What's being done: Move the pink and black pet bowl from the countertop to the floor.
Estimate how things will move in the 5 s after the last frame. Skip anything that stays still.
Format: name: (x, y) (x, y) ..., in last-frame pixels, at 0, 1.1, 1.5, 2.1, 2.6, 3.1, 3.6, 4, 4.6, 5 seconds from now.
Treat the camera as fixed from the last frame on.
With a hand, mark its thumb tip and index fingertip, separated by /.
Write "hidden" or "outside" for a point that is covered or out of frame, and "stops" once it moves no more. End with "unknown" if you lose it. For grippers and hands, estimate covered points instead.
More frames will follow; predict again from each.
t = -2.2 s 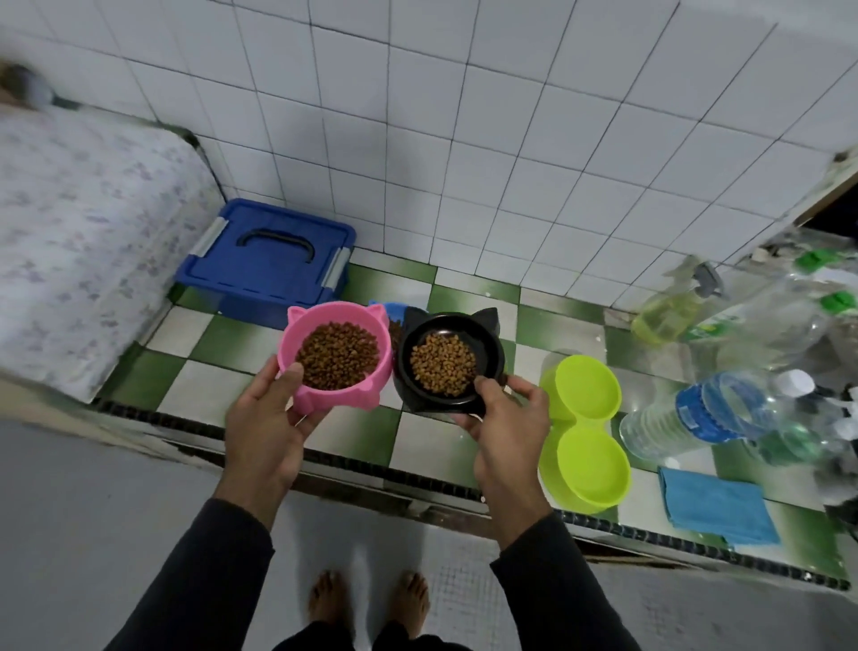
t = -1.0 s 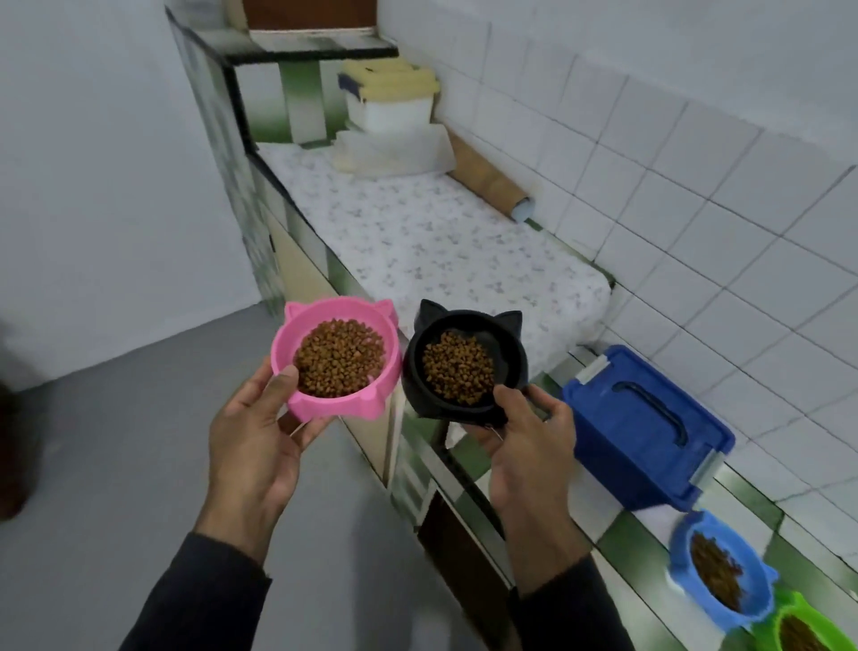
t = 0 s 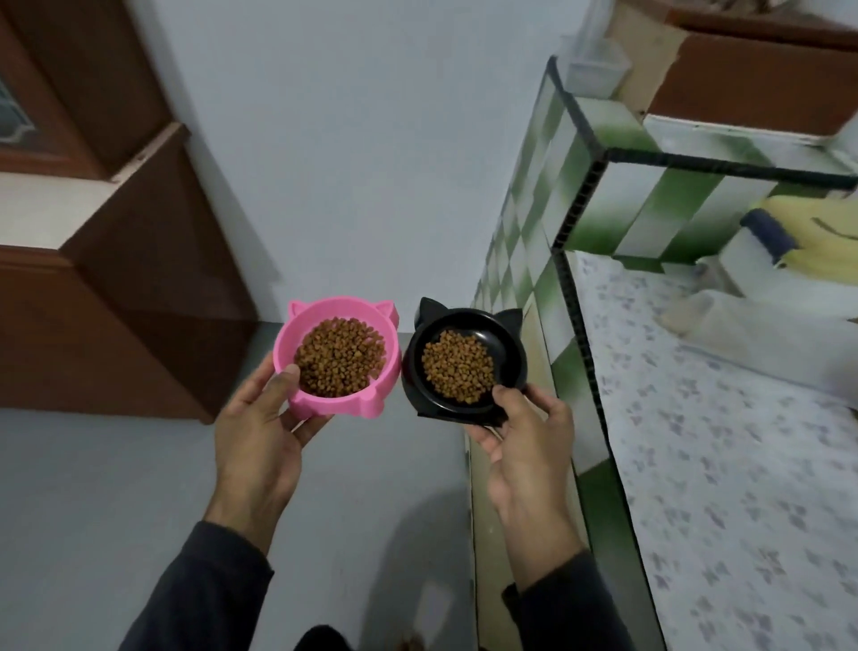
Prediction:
pink cat-ear pet bowl: (338, 356) (334, 218) (349, 249) (367, 319) (369, 342) (363, 351) stops
black cat-ear pet bowl: (464, 362) (393, 207) (396, 241) (401, 314) (400, 338) (400, 348) stops
left hand: (296, 371)/(292, 348) (314, 234)/(308, 222) (333, 261)/(325, 255) (355, 327)/(349, 321) (359, 349)/(353, 344) (354, 357)/(346, 353) (350, 359)/(341, 357) (350, 359)/(344, 357) stops
right hand: (493, 390)/(517, 382) (411, 238)/(426, 236) (411, 269)/(423, 265) (412, 332)/(421, 330) (410, 353)/(418, 351) (409, 360)/(416, 360) (415, 362)/(419, 361) (417, 362)/(415, 363) (417, 362)/(415, 364) (408, 362)/(414, 366)

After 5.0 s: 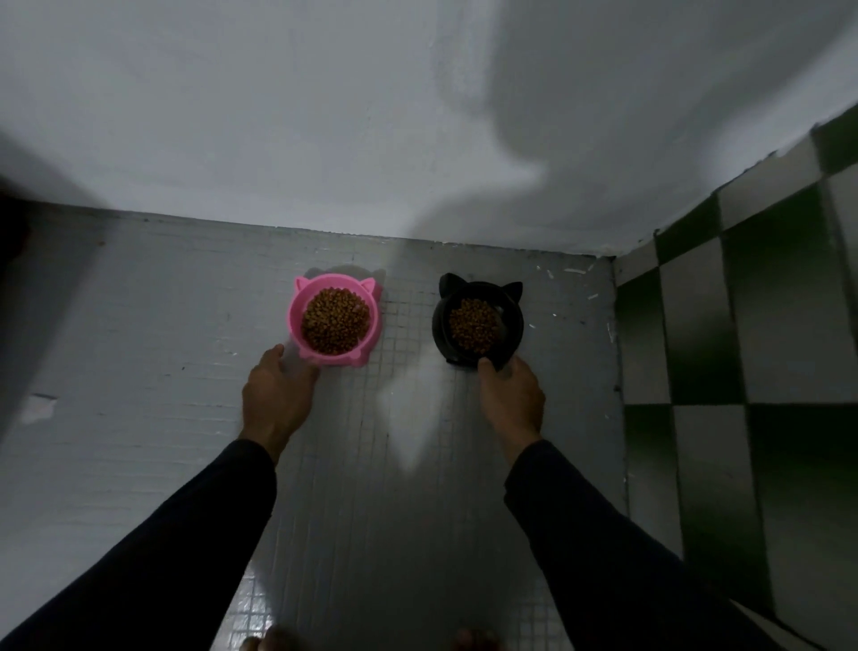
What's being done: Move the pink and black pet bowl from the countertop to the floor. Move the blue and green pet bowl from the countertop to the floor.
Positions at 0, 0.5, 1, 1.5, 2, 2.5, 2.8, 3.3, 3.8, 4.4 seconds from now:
left hand: (319, 355)/(287, 350) (263, 411)/(229, 328) unknown
right hand: (483, 358)/(495, 361) (506, 443)/(554, 363) unknown

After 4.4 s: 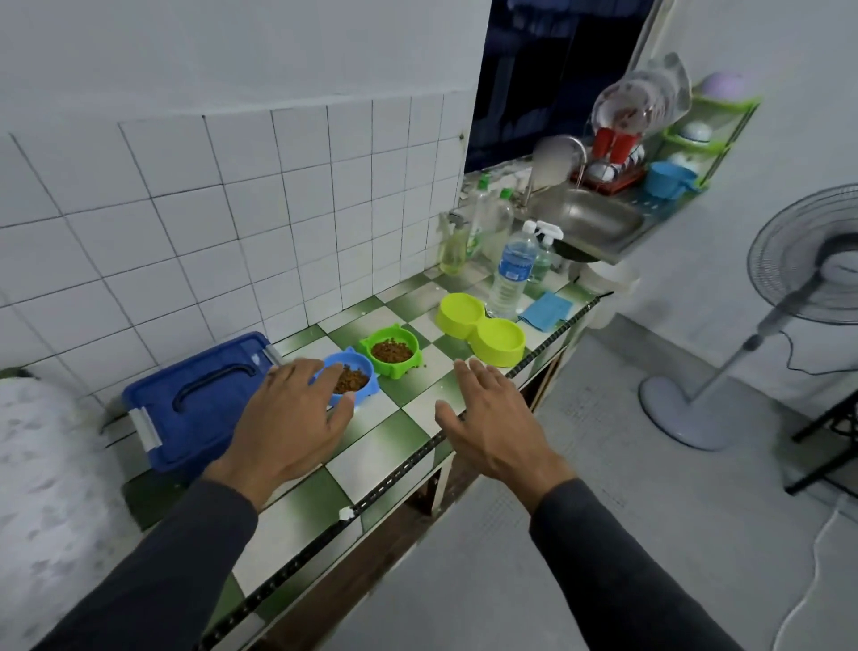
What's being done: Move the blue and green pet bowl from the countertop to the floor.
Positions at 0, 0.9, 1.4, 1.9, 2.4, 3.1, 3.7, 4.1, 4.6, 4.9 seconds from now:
blue cat-ear pet bowl: (349, 378) (349, 378) (349, 378) (349, 378) (346, 380) (344, 385) (345, 375) (344, 354) (328, 315) (325, 300)
green cat-ear pet bowl: (391, 352) (391, 352) (391, 352) (391, 352) (393, 351) (392, 355) (393, 347) (395, 323) (388, 280) (386, 268)
left hand: (345, 395)/(333, 375) (388, 336)/(359, 340) (365, 338)/(341, 337) (355, 361)/(330, 360) (350, 381)/(339, 394) (344, 387)/(340, 392) (348, 373)/(323, 371) (345, 353)/(321, 354) (332, 317)/(316, 310) (328, 302)/(312, 293)
right hand: (440, 399)/(461, 356) (450, 309)/(443, 288) (419, 305)/(411, 289) (415, 333)/(417, 330) (414, 349)/(418, 355) (414, 347)/(415, 349) (411, 335)/(407, 326) (416, 307)/(413, 297) (416, 266)/(411, 252) (414, 254)/(408, 239)

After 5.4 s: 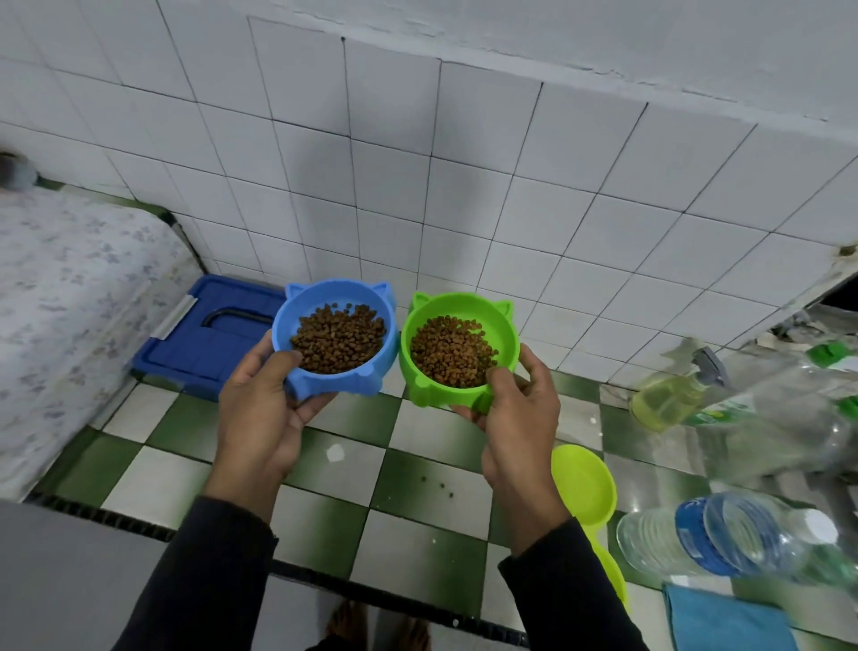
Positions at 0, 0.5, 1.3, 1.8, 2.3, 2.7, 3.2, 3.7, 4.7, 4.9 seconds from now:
blue cat-ear pet bowl: (335, 337) (136, 366) outside outside outside outside outside outside outside outside
green cat-ear pet bowl: (459, 350) (287, 336) outside outside outside outside outside outside outside outside
left hand: (298, 354)/(296, 327) (88, 400)/(75, 371) outside outside unknown
right hand: (492, 370)/(512, 340) (326, 349)/(343, 311) outside outside outside outside outside outside outside outside

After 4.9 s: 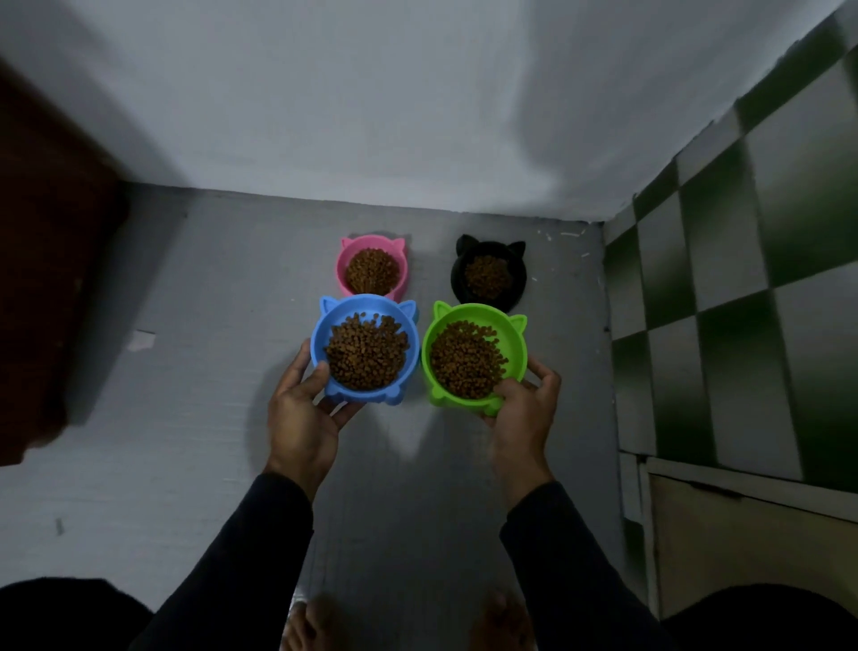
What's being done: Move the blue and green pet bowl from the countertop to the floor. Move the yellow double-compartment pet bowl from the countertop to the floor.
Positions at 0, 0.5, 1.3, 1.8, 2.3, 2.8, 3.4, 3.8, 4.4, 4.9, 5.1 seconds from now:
blue cat-ear pet bowl: (365, 348) (373, 372) (373, 378) (373, 376) (369, 378) stops
green cat-ear pet bowl: (473, 356) (477, 376) (476, 382) (479, 382) (481, 383) (485, 386) stops
left hand: (328, 367)/(320, 341) (342, 386)/(340, 365) (344, 387)/(334, 376) (345, 385)/(346, 387) (343, 384)/(339, 386) (341, 382)/(334, 386) (349, 393)/(332, 398) (358, 411)/(321, 394) (117, 508)/(118, 286) unknown
right hand: (496, 390)/(522, 359) (494, 401)/(517, 377) (501, 390)/(517, 383) (513, 390)/(508, 394) (515, 391)/(507, 395) (518, 398)/(511, 400) (497, 404)/(525, 389) (491, 425)/(506, 422) (796, 464)/(798, 257) unknown

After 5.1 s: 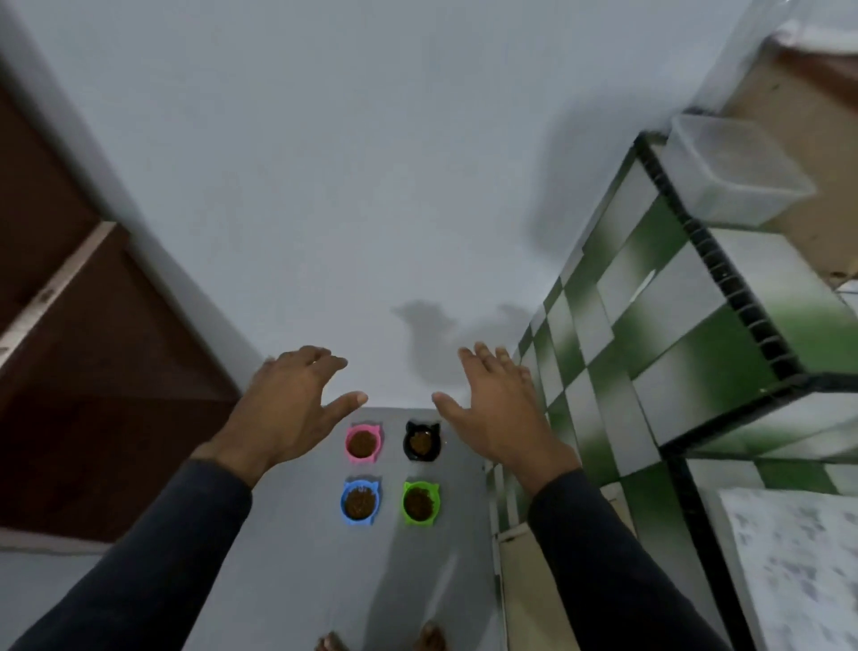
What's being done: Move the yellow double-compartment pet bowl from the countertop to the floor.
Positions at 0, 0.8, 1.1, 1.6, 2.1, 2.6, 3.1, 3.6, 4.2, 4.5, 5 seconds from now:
left hand: (365, 392)/(341, 361) (475, 361)/(462, 303) (525, 431)/(528, 365) outside unknown
right hand: (438, 390)/(464, 342) (546, 378)/(599, 329) (606, 487)/(684, 445) outside unknown

